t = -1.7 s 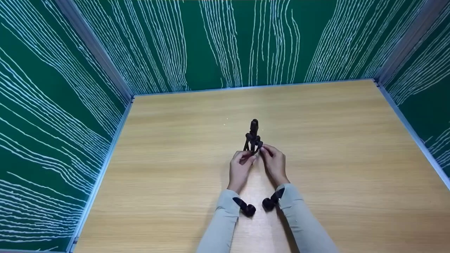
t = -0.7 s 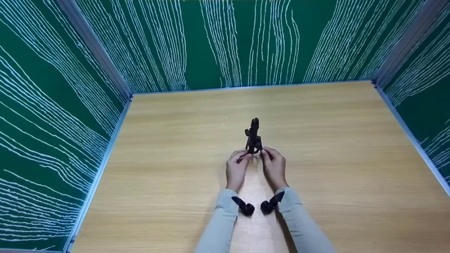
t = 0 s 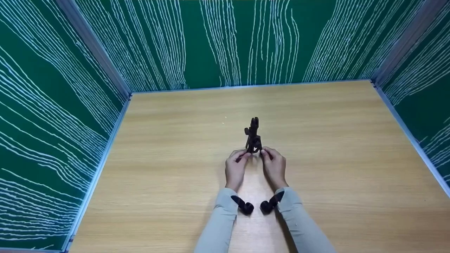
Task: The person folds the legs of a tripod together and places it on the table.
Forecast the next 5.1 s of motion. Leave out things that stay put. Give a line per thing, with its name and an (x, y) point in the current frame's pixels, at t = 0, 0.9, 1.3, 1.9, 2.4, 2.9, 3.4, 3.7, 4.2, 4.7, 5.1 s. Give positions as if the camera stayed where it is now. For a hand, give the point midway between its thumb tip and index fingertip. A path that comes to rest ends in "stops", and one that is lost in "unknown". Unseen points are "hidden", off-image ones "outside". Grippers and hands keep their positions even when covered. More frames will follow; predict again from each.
right hand: (270, 148) (269, 148) (269, 148) (269, 149) (268, 150) (266, 152) (263, 154) (262, 155) (261, 157) (262, 156) (266, 150)

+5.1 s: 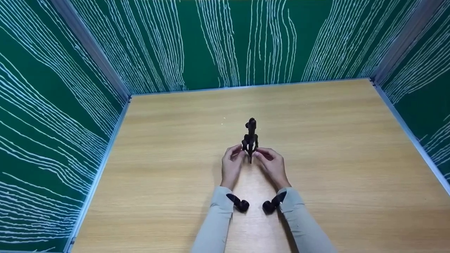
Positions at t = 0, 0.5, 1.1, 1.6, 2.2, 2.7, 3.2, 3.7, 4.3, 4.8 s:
left hand: (252, 147) (259, 152) (260, 153) (260, 153) (258, 151) (255, 150) (255, 150) (254, 150) (254, 150) (252, 145)

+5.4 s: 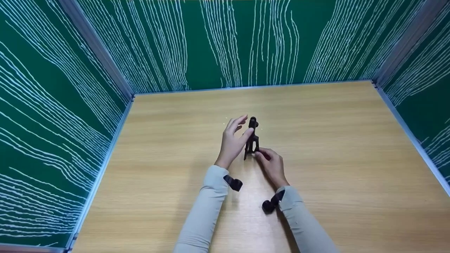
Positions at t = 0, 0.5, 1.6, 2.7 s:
left hand: (259, 121) (267, 118) (265, 117) (242, 126)
right hand: (265, 149) (265, 149) (265, 149) (283, 140)

